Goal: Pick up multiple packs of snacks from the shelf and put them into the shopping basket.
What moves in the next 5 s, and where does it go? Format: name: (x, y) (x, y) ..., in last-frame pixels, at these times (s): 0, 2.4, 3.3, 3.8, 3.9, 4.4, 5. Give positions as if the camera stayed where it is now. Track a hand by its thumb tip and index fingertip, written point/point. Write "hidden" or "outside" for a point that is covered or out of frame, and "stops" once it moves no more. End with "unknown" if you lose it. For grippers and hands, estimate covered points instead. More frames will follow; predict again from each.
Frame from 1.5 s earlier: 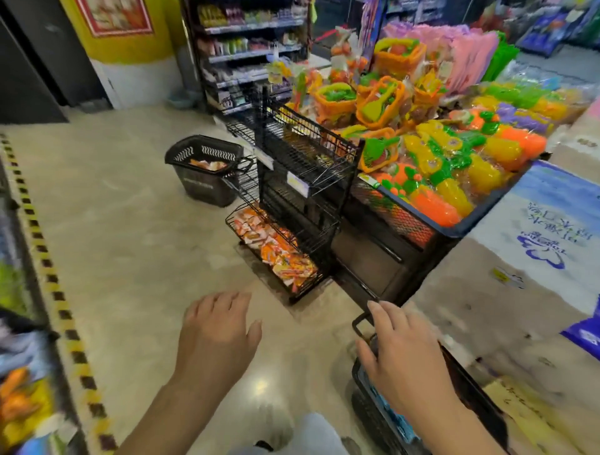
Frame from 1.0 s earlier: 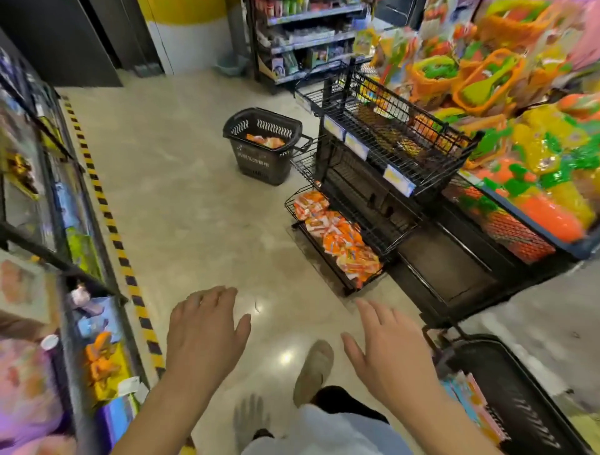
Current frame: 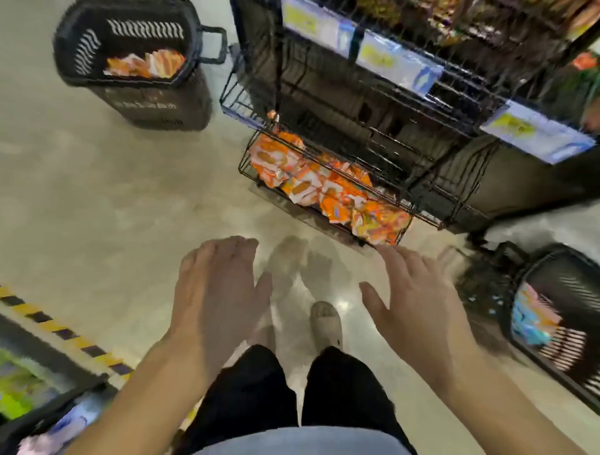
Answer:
orange sausage snack bundle with white barcode tag: (341, 194) (345, 200) (305, 235) (287, 213) (290, 201) outside outside
yellow-orange sausage snack bundle in red net: (381, 220) (384, 220) (375, 270) (458, 333) (484, 334) outside outside
left hand: (267, 273)/(252, 249) (349, 206)/(344, 198) (308, 230)/(303, 227) (264, 210)/(251, 188) (267, 193)/(257, 158) unknown
right hand: (361, 283)/(381, 250) (373, 220)/(391, 216) (377, 255)/(385, 255) (511, 329)/(508, 326) (574, 339)/(561, 326) unknown

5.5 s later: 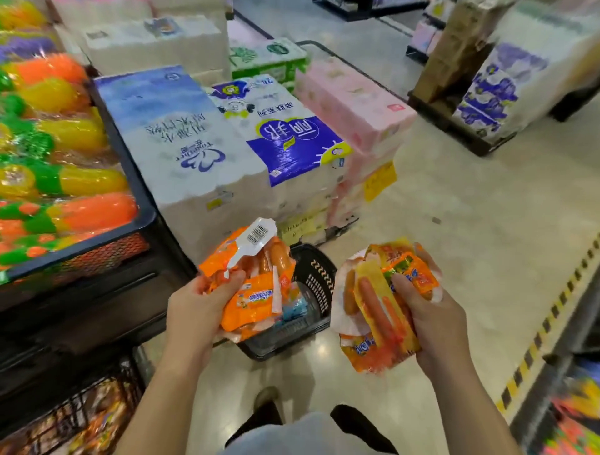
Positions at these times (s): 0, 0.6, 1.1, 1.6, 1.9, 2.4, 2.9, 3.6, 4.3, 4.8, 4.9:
orange sausage snack bundle with white barcode tag: (251, 281) (87, 372) hidden hidden hidden hidden hidden hidden outside stops
yellow-orange sausage snack bundle in red net: (384, 303) (222, 276) outside hidden hidden hidden hidden outside outside outside outside
left hand: (241, 272)/(234, 270) (67, 375)/(49, 374) unknown
right hand: (395, 276)/(400, 277) (210, 249)/(217, 246) outside unknown

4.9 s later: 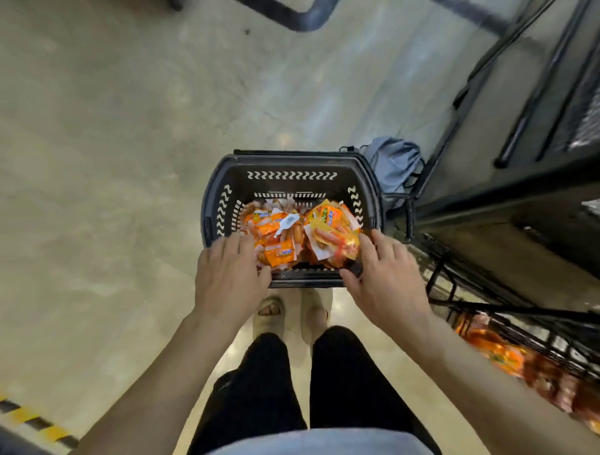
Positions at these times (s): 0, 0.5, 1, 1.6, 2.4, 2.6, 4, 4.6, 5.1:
white-backed sausage snack bundle: hidden hidden hidden (446, 322) (446, 322) (446, 322) hidden hidden (458, 337)
left hand: (270, 261)/(252, 240) outside/(238, 391) unknown
right hand: (340, 267)/(364, 233) outside unknown

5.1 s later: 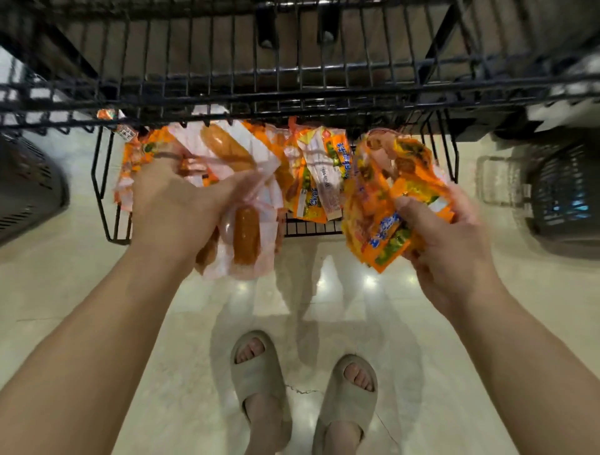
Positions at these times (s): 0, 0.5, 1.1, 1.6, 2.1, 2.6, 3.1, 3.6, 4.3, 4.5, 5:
white-backed sausage snack bundle: (232, 195) (201, 304) hidden hidden hidden hidden hidden outside outside outside outside
orange corn sausage snack bundle: (394, 197) outside hidden hidden hidden hidden hidden outside outside outside outside
left hand: (257, 171)/(222, 156) (133, 394)/(75, 310) unknown

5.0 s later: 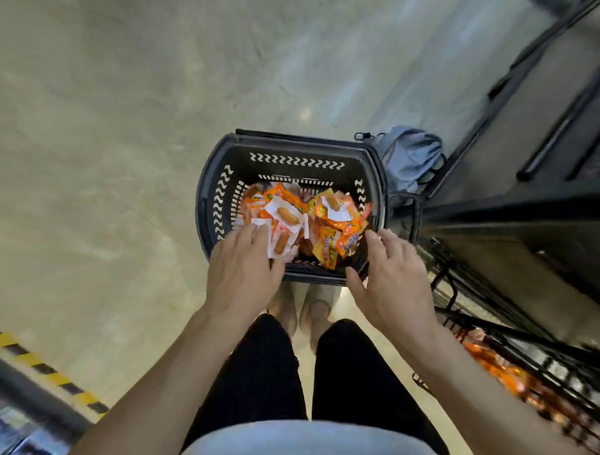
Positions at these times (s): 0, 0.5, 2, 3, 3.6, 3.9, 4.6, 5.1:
orange sausage snack bundle with orange label: (464, 364) (464, 364) (464, 364) (464, 364) (464, 364) (470, 365) (483, 396) (494, 422)
yellow-white sausage snack bundle in red net: hidden hidden (547, 442) (547, 442) (547, 442) (546, 427) (553, 433) outside
left hand: (285, 254)/(267, 228) (246, 338)/(192, 249) outside outside (501, 434)/(482, 393) (496, 418)/(470, 394) unknown
right hand: (348, 268)/(374, 231) (490, 350)/(576, 239) outside outside outside (528, 425)/(576, 435) (548, 440)/(574, 438) outside

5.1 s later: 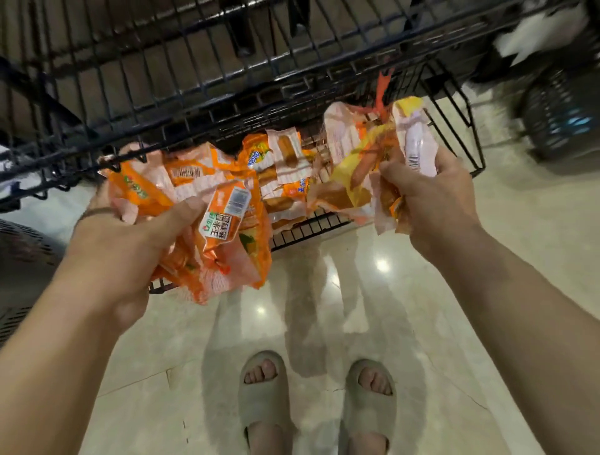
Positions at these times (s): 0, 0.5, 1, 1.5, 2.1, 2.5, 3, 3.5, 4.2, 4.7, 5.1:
orange sausage snack bundle with orange label: (202, 220) (143, 380) hidden hidden hidden hidden hidden hidden outside outside outside
yellow-white sausage snack bundle in red net: (375, 167) (510, 324) hidden hidden hidden hidden hidden hidden outside outside outside
left hand: (202, 202)/(183, 188) (79, 418)/(108, 314) unknown
right hand: (382, 172)/(391, 151) (551, 328)/(592, 277) unknown

